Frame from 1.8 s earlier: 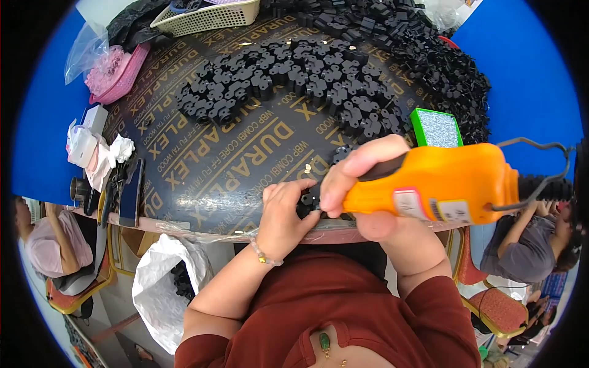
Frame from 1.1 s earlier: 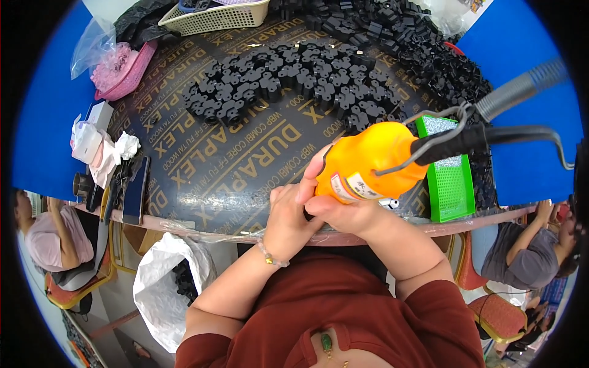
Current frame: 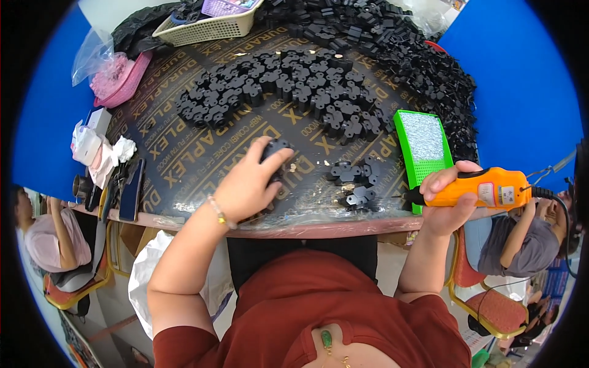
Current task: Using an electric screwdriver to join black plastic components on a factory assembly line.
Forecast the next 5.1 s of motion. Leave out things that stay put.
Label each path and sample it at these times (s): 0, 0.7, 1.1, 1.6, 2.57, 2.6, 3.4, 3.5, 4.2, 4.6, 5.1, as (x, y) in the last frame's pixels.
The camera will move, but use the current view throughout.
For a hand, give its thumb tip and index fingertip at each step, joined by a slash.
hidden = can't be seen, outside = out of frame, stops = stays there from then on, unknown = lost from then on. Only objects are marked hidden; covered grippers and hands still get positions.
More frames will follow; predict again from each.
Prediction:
orange electric screwdriver: (474, 189) (474, 175) (486, 191) (483, 183) (478, 179) (477, 178) (463, 162) (464, 161) (463, 156) (470, 168) (473, 173)
white woven sack: (175, 281) (175, 281) (175, 281) (175, 281) (175, 281) (175, 281) (171, 270) (170, 270) (175, 266) (176, 264) (169, 270)
handful of black plastic components: (355, 182) (355, 182) (369, 187) (176, 231) hidden hidden hidden hidden hidden hidden hidden
left hand: (277, 186)/(288, 152) (181, 254)/(175, 234) (368, 209)/(391, 171) (179, 259)/(189, 218) (163, 263)/(154, 246) (154, 262)/(143, 242) (135, 199)/(139, 197) (136, 211)/(140, 209) (138, 263)/(141, 260) (134, 253)/(132, 260) (224, 292)/(216, 294)
right hand: (477, 201)/(464, 161) (476, 182)/(464, 147) (484, 196)/(474, 162) (486, 185)/(476, 154) (479, 176)/(466, 144) (479, 177)/(465, 145) (464, 162)/(447, 132) (465, 160)/(448, 131) (462, 157)/(447, 127) (469, 168)/(458, 139) (475, 173)/(462, 143)

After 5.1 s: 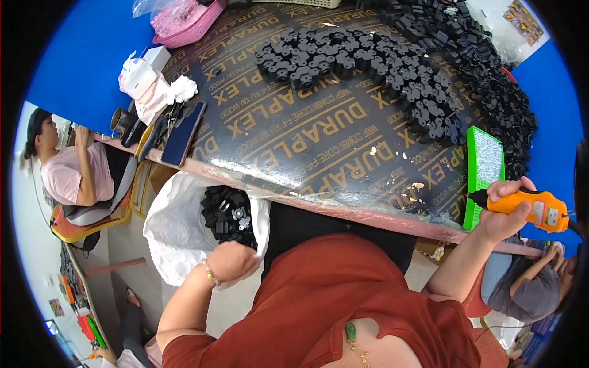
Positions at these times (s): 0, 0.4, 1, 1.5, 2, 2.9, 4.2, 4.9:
orange electric screwdriver: (526, 207) (529, 213) (529, 207) (528, 203) (529, 206) (543, 222) (544, 237) (522, 190)
white woven sack: (207, 228) (225, 224) stops
batch of black plastic components: (282, 66) (282, 66) (296, 71) (292, 89) (326, 127) (362, 117) stops
left hand: (258, 261)/(248, 261) (277, 187)/(270, 174) (324, 63)/(296, 37) (316, 81)/(307, 53) (337, 148)/(352, 106) (380, 189)/(394, 143) (421, 197)/(430, 172) (422, 196)/(435, 173)
right hand: (529, 208)/(524, 177) (531, 216)/(528, 184) (526, 208)/(524, 180) (524, 205)/(522, 177) (525, 208)/(523, 181) (536, 208)/(539, 199) (539, 242)/(537, 204) (504, 193)/(493, 160)

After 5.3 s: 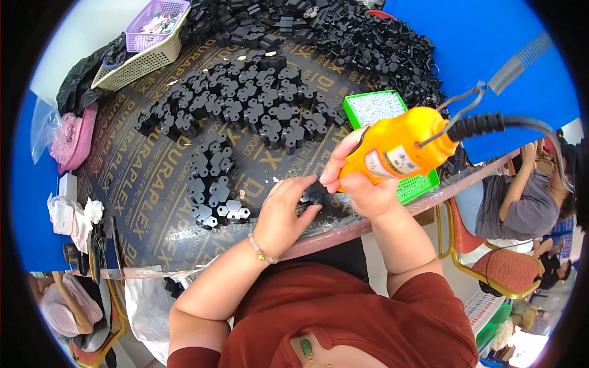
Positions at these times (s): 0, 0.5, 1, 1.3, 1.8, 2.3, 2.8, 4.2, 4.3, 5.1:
orange electric screwdriver: (398, 149) (390, 150) (465, 152) (469, 166) (430, 181) (366, 163) (339, 155) (483, 184) (489, 200) (402, 177)
black plastic component: (311, 196) (311, 194) (315, 191) (311, 190) (311, 192) (304, 203) (308, 202) (169, 227) stops
black plastic component: (234, 211) (234, 211) (234, 211) (234, 211) (234, 211) (234, 211) (234, 211) (295, 214) (311, 211) (308, 205)
left hand: (316, 208)/(314, 181) (316, 206)/(314, 179) (317, 207)/(316, 177) (316, 206)/(313, 176) (318, 207)/(314, 180) (320, 204)/(312, 184) (322, 203)/(316, 183) (280, 227)/(289, 198) (303, 222)/(305, 194) (310, 215)/(309, 189)
right hand: (342, 181)/(339, 148) (334, 171)/(340, 144) (435, 157)/(435, 138) (449, 169)/(445, 149) (396, 225)/(361, 154) (310, 211)/(311, 158) (282, 197)/(294, 160) (468, 192)/(462, 158) (477, 219)/(463, 166) (368, 215)/(349, 161)

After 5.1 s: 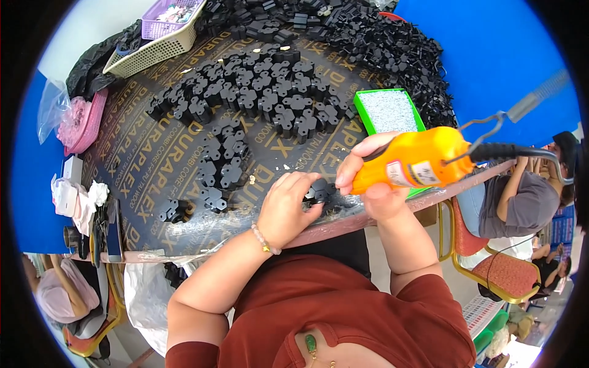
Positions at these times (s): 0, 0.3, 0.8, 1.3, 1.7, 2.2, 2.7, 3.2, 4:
orange electric screwdriver: (411, 161) (392, 155) (476, 156) (489, 183) (421, 168) (360, 151) (441, 184) (471, 180) (473, 164)
black plastic component: (318, 192) (316, 194) (318, 189) (314, 189) (312, 191) (313, 197) (300, 210) (246, 211) (174, 209)
black plastic component: (214, 200) (214, 200) (214, 200) (214, 200) (214, 200) (214, 200) (214, 200) (214, 200) (310, 183)
left hand: (318, 204)/(318, 178) (318, 205)/(318, 179) (316, 203)/(317, 176) (316, 203)/(314, 175) (319, 203)/(317, 177) (321, 203)/(316, 183) (286, 222)/(284, 196) (185, 215)/(180, 186) (306, 196)/(311, 167)
right hand: (381, 193)/(362, 146) (340, 184)/(345, 148) (448, 164)/(442, 137) (473, 193)/(464, 155) (383, 216)/(348, 148) (315, 194)/(311, 153) (434, 220)/(383, 140) (475, 201)/(452, 150) (453, 161)/(453, 147)

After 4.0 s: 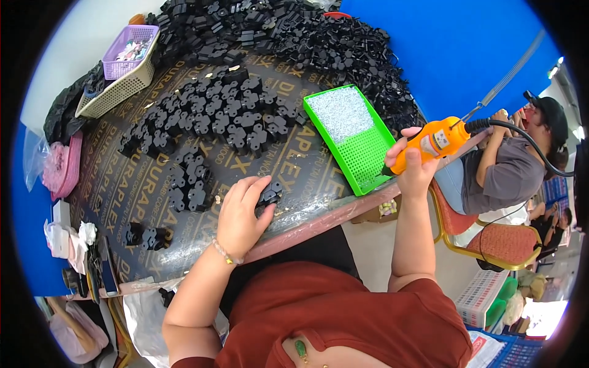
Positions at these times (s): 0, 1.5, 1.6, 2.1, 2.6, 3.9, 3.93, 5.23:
orange electric screwdriver: (431, 144) (313, 122) (351, 139) (429, 141) (455, 158) (377, 152) (385, 145) (445, 138)
black plastic component: (270, 194) (269, 193) (271, 196) (269, 194) (271, 195) (221, 241) (210, 242) (159, 233)
black plastic component: (196, 198) (196, 198) (196, 198) (196, 198) (196, 198) (196, 198) (196, 198) (277, 198)
left hand: (270, 207)/(267, 179) (275, 207)/(266, 181) (275, 209)/(267, 183) (273, 207)/(265, 182) (275, 208)/(265, 184) (224, 253)/(210, 231) (209, 255)/(193, 234) (282, 211)/(272, 182)
right hand: (407, 145)/(407, 131) (275, 157)/(277, 132) (314, 162)/(304, 125) (408, 143)/(406, 130) (442, 167)/(427, 129) (407, 187)/(342, 116) (412, 177)/(353, 115) (428, 139)/(426, 123)

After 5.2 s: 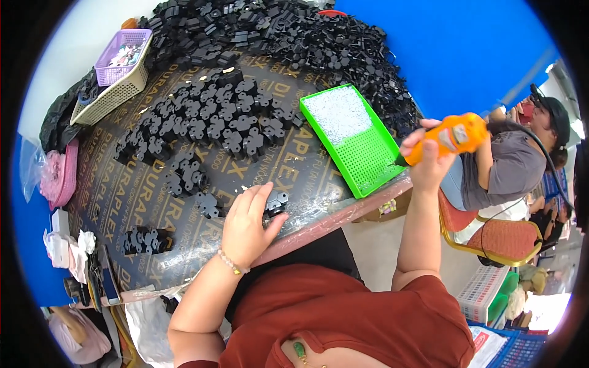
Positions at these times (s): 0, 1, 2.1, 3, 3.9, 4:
orange electric screwdriver: (446, 138) (328, 150) (445, 127) (377, 159) (285, 156) (280, 153)
right hand: (429, 140)/(426, 123) (284, 191)/(281, 157) (424, 122)/(423, 113) (354, 198)/(310, 143) (248, 192)/(252, 159) (256, 193)/(253, 160)

